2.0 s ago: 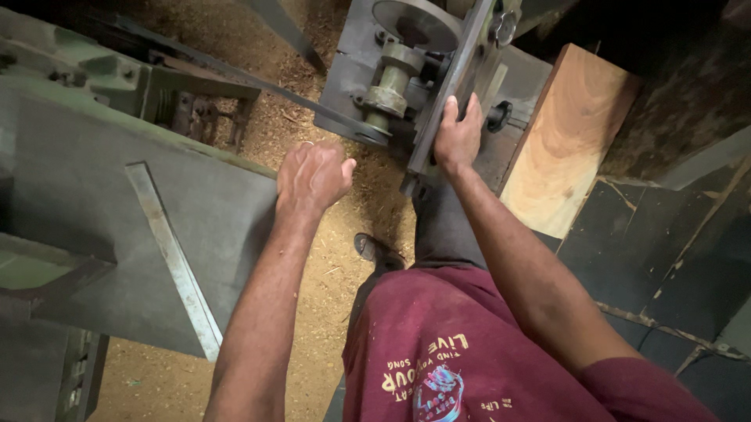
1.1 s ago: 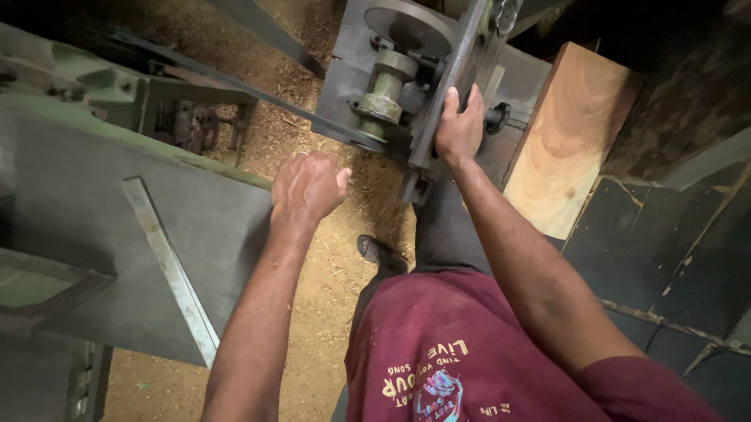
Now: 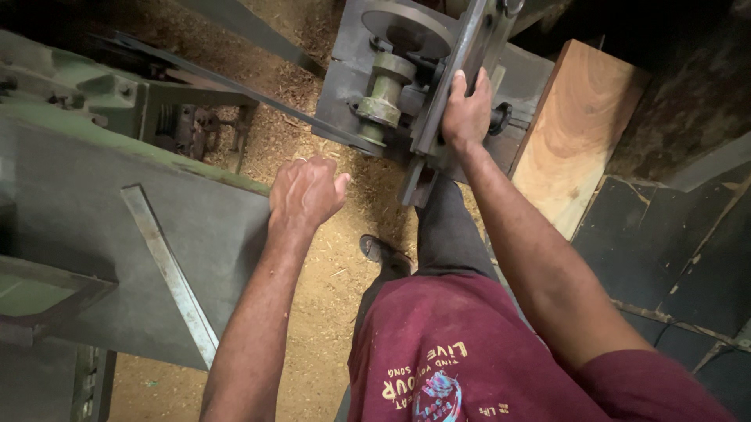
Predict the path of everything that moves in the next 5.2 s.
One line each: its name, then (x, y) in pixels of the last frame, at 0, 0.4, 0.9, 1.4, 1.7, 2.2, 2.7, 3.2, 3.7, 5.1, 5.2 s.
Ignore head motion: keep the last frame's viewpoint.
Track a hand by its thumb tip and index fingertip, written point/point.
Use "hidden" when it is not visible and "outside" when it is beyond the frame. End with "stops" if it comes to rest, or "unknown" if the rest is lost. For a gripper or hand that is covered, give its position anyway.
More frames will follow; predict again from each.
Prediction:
long metal sliding blade carriage: (474, 50) (476, 46) (479, 38) (482, 33) (484, 28) (488, 11) outside outside outside outside outside
left hand: (345, 178)/(327, 178) (344, 178)/(327, 179) (344, 177)/(327, 179) (344, 178)/(327, 177) (342, 176)/(326, 175) (343, 173)/(327, 173) (342, 171)/(325, 169) (342, 170)/(324, 170) (335, 162)/(319, 151) (377, 59)/(364, 74) (379, 62)/(364, 78)
right hand: (461, 73)/(478, 66) (463, 68)/(477, 60) (466, 61)/(479, 55) (469, 52)/(478, 47) (472, 45)/(483, 39) (480, 23)/(502, 21) (485, 0)/(503, 0) outside outside outside/(495, 17) outside/(493, 20)

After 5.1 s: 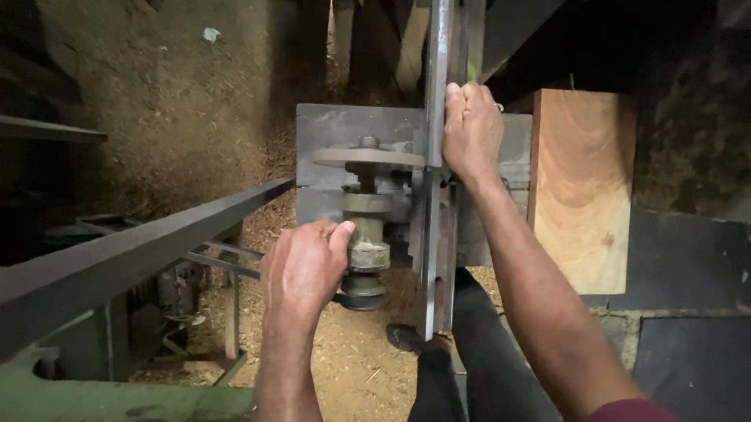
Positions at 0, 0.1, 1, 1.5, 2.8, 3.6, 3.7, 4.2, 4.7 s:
long metal sliding blade carriage: (455, 59) (455, 63) (456, 135) (452, 205) (444, 316) (444, 316) (444, 316) (442, 312) (442, 282)
left hand: (347, 223)/(338, 232) (350, 225)/(340, 235) (360, 234)/(347, 253) (359, 237)/(347, 259) (354, 249)/(338, 263) (350, 247)/(337, 254) (351, 247)/(338, 257) (354, 240)/(341, 249) (354, 238)/(344, 249)
right hand: (453, 87)/(457, 104) (453, 92)/(457, 110) (447, 198)/(448, 210) (441, 267)/(447, 276) (501, 256)/(498, 253) (499, 175)/(487, 180) (503, 174)/(492, 175) (429, 353)/(449, 315) (435, 329)/(457, 292)

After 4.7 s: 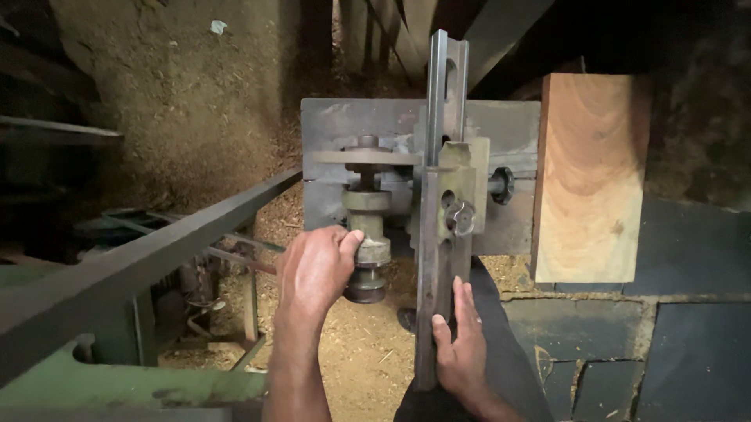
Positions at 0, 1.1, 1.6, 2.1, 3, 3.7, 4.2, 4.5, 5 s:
long metal sliding blade carriage: (445, 273) (444, 266) (443, 263) (443, 261) (445, 253) (444, 249) (444, 246) (444, 244) (445, 240)
right hand: (439, 317)/(461, 282) (438, 313)/(460, 277) (436, 314)/(459, 275) (435, 311)/(459, 272) (436, 306)/(460, 267) (436, 302)/(461, 262) (436, 299)/(460, 260) stops

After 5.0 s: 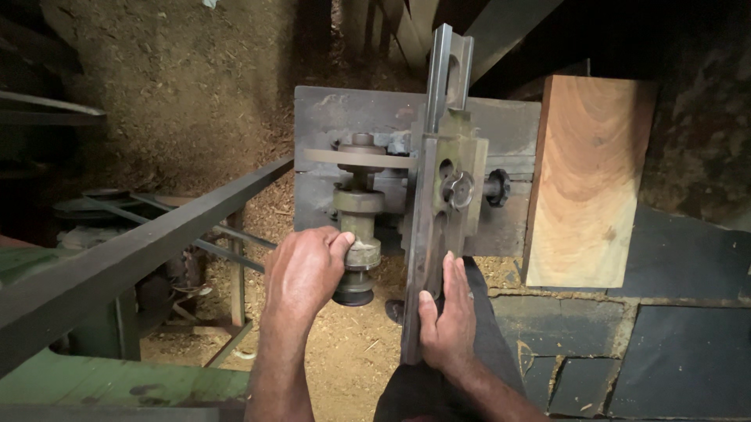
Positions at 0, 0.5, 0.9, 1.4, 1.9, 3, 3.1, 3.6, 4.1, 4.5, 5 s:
long metal sliding blade carriage: (438, 244) (438, 241) (439, 239) (439, 234) (440, 229) (441, 218) (441, 217) (442, 211) (444, 205) (444, 198) (445, 190)
right hand: (426, 296)/(452, 258) (426, 294)/(454, 256) (427, 291)/(453, 253) (426, 287)/(453, 248) (427, 282)/(453, 245) (429, 273)/(455, 235) (429, 272)/(455, 235) (430, 267)/(456, 229) (430, 259)/(457, 222) (431, 254)/(458, 216) (432, 245)/(459, 208)

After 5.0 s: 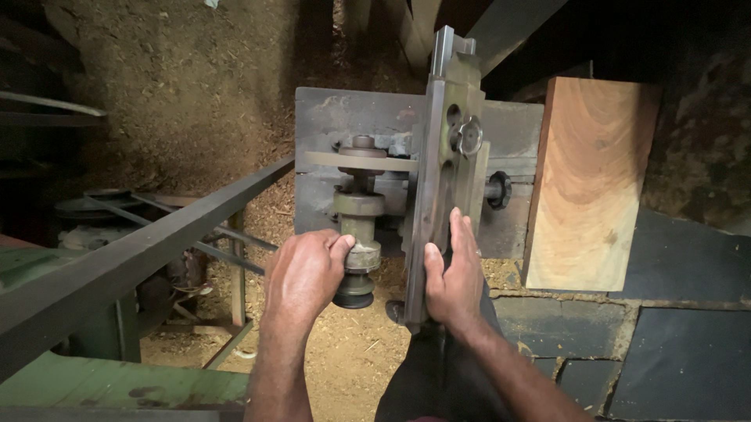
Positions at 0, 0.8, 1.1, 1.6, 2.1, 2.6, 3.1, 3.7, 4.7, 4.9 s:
long metal sliding blade carriage: (446, 192) (445, 171) (447, 162) (448, 153) (449, 139) (448, 128) (448, 118) (449, 106) (451, 79) (453, 69)
right hand: (432, 247)/(459, 211) (433, 229)/(461, 193) (435, 221)/(463, 186) (435, 210)/(463, 177) (435, 199)/(463, 165) (436, 187)/(464, 154) (436, 179)/(465, 146) (437, 167)/(467, 133) (439, 137)/(468, 106) (441, 128)/(470, 97)

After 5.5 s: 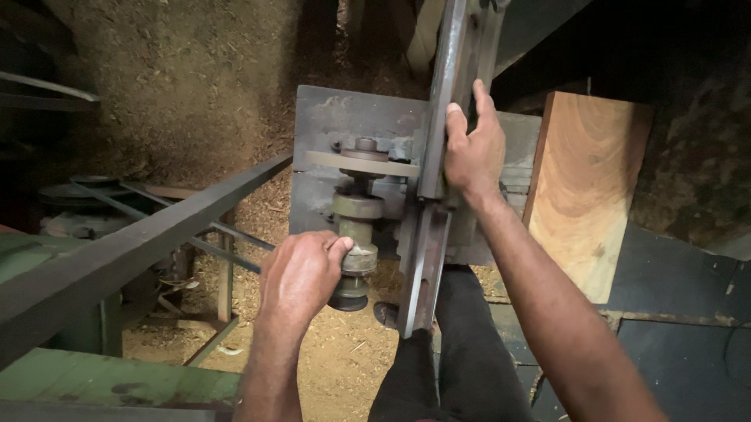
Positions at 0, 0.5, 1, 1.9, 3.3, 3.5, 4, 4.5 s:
long metal sliding blade carriage: (467, 59) (472, 42) (472, 32) (475, 39) (477, 51) (476, 53) (477, 60) (475, 68)
right hand: (456, 107)/(480, 81) (460, 85)/(485, 60) (464, 72)/(485, 51) (476, 89)/(477, 108) (477, 99)/(476, 112) (477, 102)/(475, 115) (475, 111)/(473, 121) (473, 118)/(472, 130)

